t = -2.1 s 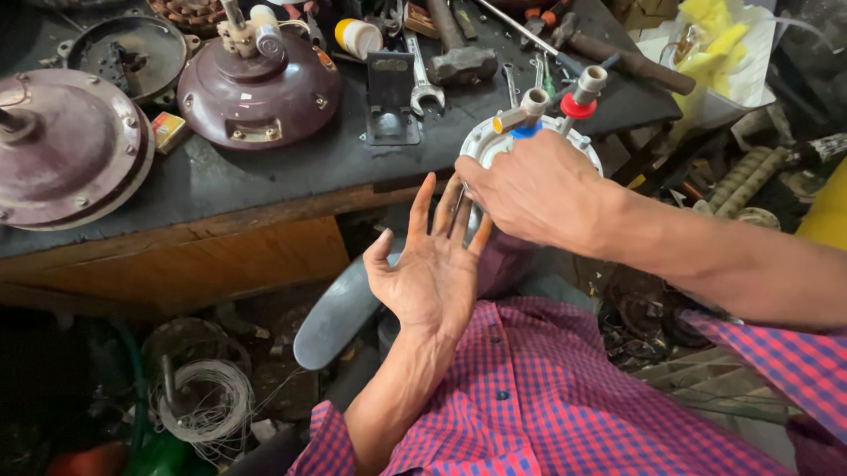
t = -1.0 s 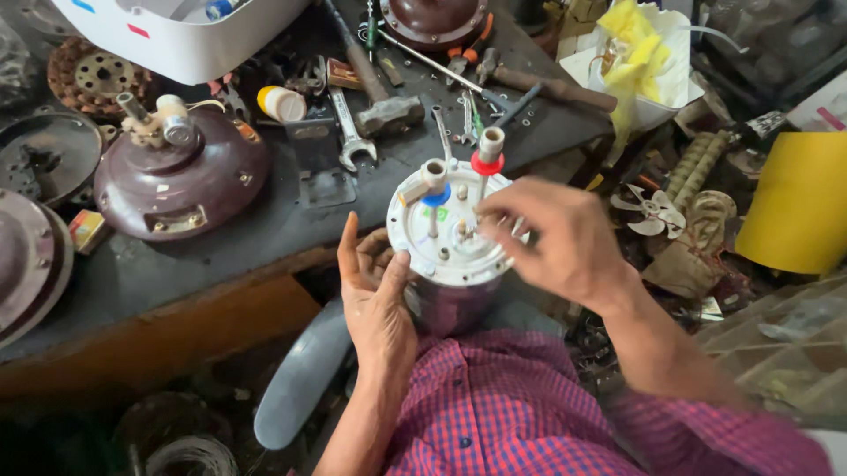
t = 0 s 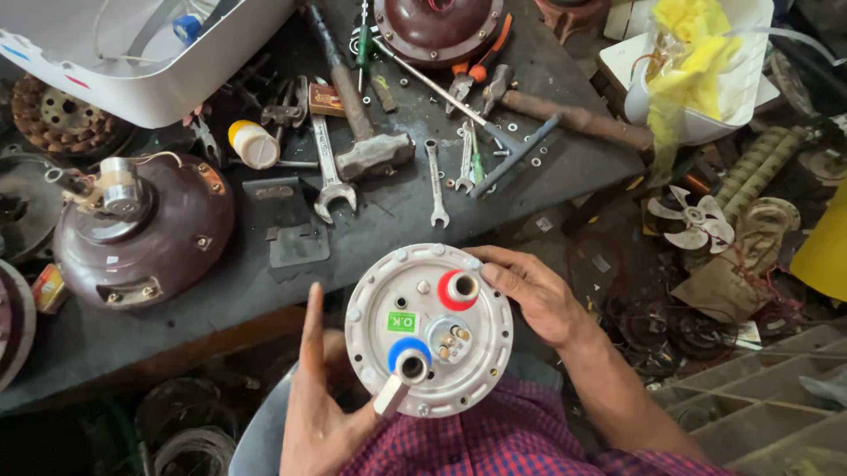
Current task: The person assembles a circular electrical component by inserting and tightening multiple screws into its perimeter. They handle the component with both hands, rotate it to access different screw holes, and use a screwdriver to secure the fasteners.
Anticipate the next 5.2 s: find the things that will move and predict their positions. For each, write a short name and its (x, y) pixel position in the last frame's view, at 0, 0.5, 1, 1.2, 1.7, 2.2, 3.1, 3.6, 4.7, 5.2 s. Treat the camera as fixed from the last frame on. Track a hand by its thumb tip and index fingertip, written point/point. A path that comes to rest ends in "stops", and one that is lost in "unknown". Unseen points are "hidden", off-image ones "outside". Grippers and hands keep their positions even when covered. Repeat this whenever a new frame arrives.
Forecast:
cylindrical heater tank with white round lid and red and blue pipes: (429, 331) (432, 332) (413, 342) (364, 365) (352, 331) (352, 330) (340, 333) (346, 333) (358, 378) (398, 367)
left hand: (409, 383)/(315, 282) (399, 421)/(425, 272) (417, 429)/(375, 309) (398, 443)/(311, 350) (410, 376)/(325, 315) (396, 395)/(337, 320) (394, 393)/(327, 325) (396, 392)/(323, 321) (393, 363)/(292, 309) (391, 346)/(335, 313)
right hand: (485, 269)/(455, 261) (476, 280)/(448, 261) (432, 255)/(406, 253) (362, 263)/(337, 270) (429, 131)/(424, 118) (438, 134)/(434, 122) (437, 124)/(433, 120) (435, 116)/(432, 113) (469, 307)/(465, 293) (445, 314)/(435, 300)

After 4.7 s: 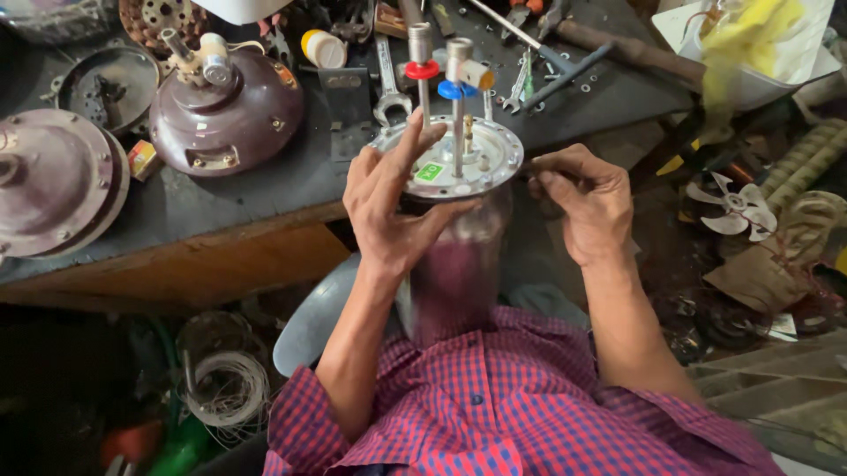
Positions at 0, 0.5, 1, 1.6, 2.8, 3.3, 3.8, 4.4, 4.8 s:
cylindrical heater tank with white round lid and red and blue pipes: (451, 198) (478, 213) (456, 188) (456, 184) (480, 180) (481, 174) (480, 168) (470, 169) (469, 169)
left hand: (479, 200)/(409, 111) (476, 189)/(442, 128) (483, 221)/(450, 160) (493, 232)/(468, 177) (491, 208)/(499, 189) (497, 207)/(501, 191) (506, 204)/(499, 183) (512, 205)/(493, 174) (493, 210)/(486, 169)
right hand: (543, 178)/(541, 163) (522, 177)/(516, 159) (504, 207)/(509, 186) (501, 209)/(513, 199) (629, 76)/(638, 61) (590, 64)/(620, 17) (621, 88)/(620, 82) (507, 212)/(525, 181) (507, 208)/(527, 179)

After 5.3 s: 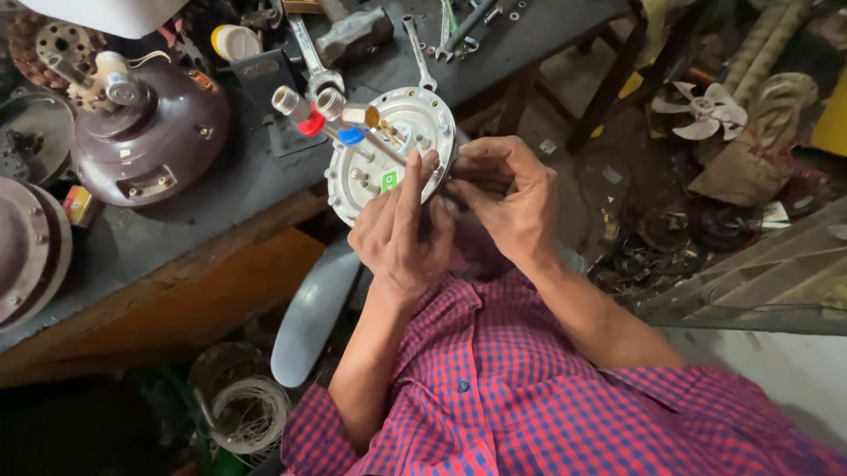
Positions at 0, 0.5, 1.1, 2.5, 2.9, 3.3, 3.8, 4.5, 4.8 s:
right hand: (453, 182)/(467, 152) (447, 195)/(456, 167) (452, 189)/(455, 155) (460, 174)/(467, 140) (454, 187)/(459, 148) (456, 182)/(461, 144) (455, 188)/(473, 142) (458, 186)/(480, 136) (458, 182)/(479, 136)

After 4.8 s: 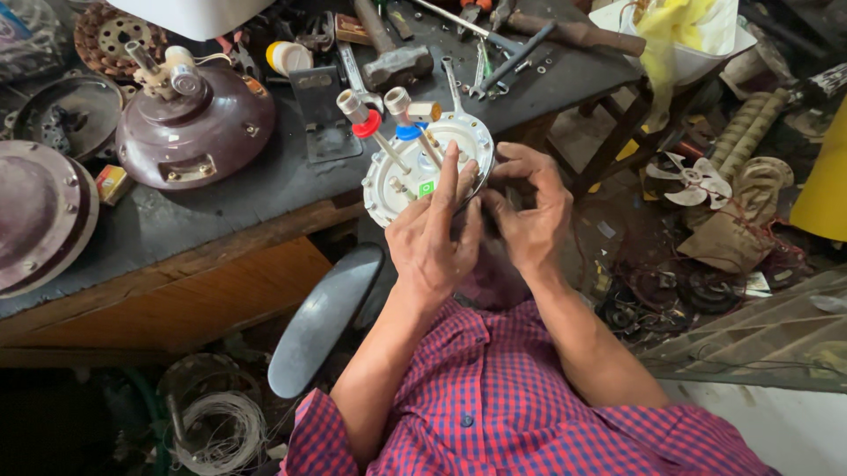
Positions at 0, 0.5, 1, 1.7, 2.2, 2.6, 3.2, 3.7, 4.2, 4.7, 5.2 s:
cylindrical heater tank with white round lid and red and blue pipes: (434, 180) (435, 179) (435, 177) (434, 177) (439, 180) (440, 177) (445, 147) (442, 147) (445, 145) (444, 143) (446, 150)
T-handle socket wrench: (490, 36) (490, 36) (490, 36) (490, 36) (490, 36) (490, 36) (499, 24) (462, 15) (427, 41) stops
left hand: (471, 202)/(457, 150) (473, 201)/(458, 149) (475, 202)/(444, 147) (475, 196)/(438, 141) (476, 200)/(443, 148) (474, 197)/(442, 144) (479, 192)/(460, 153) (480, 194)/(466, 162) (481, 189)/(472, 163) (492, 200)/(451, 150) (484, 216)/(449, 162)
right hand: (482, 193)/(506, 151) (480, 190)/(501, 157) (488, 196)/(500, 183) (484, 187)/(495, 176) (486, 193)/(500, 179) (487, 192)/(499, 180) (537, 55)/(535, 27) (485, 39)/(482, 10) (520, 37)/(519, 25) (509, 59)/(507, 45) (510, 46)/(512, 36)

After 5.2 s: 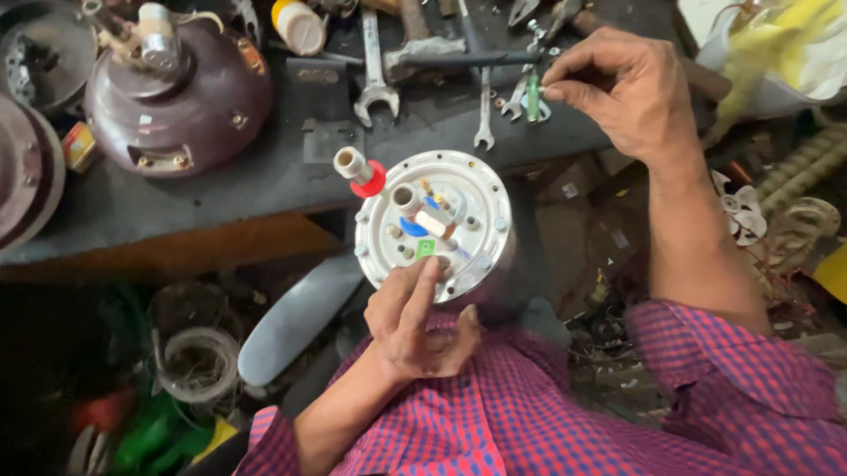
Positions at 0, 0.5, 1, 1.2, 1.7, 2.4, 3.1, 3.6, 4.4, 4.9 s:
small silver bolt: (544, 89) (607, 94) (603, 93) (602, 92) (598, 91) (519, 137) (488, 185) hidden hidden hidden
left hand: (465, 303)/(431, 263) (453, 301)/(439, 255) (450, 298)/(449, 254) (449, 298)/(449, 255) (450, 296)/(450, 254) (448, 295)/(451, 253) (453, 294)/(458, 257) (463, 286)/(470, 261) stops
right hand: (556, 87)/(562, 74) (617, 96)/(612, 83) (596, 111)/(599, 98) (596, 114)/(602, 98) (600, 98)/(601, 82) (532, 130)/(524, 119) (505, 185)/(479, 176) (488, 196)/(480, 183) (473, 200)/(478, 186) (502, 208)/(478, 178)

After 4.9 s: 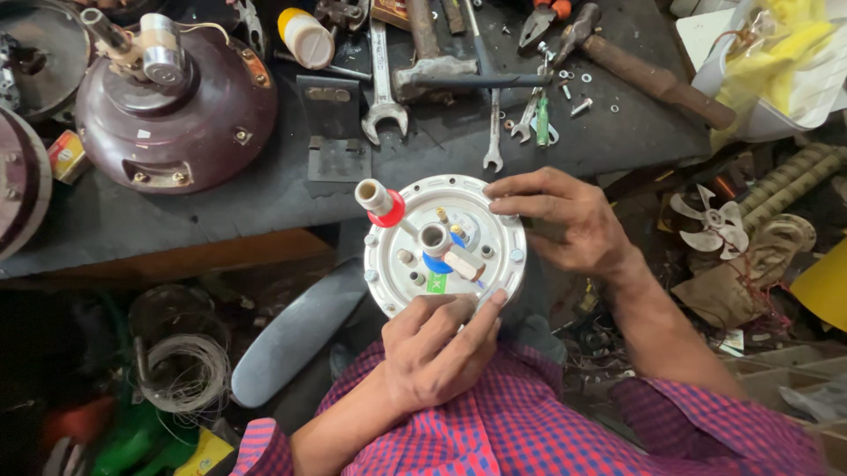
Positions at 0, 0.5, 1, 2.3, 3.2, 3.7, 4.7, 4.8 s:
cylindrical heater tank with white round lid and red and blue pipes: (445, 249) (443, 250) (440, 255) (437, 262) (437, 259) (437, 258) (438, 267) (436, 268)
left hand: (483, 313)/(497, 297) (481, 316)/(491, 298) (480, 317)/(488, 295) (483, 321)/(493, 298) (482, 321)/(496, 301) (480, 320)/(493, 302) (477, 327)/(485, 306) (481, 331)/(482, 308)
right hand: (520, 235)/(497, 205) (525, 229)/(493, 205) (500, 227)/(492, 212) (509, 232)/(496, 200) (490, 237)/(534, 213) (490, 236)/(530, 200) (484, 244)/(509, 226) (477, 248)/(518, 231)

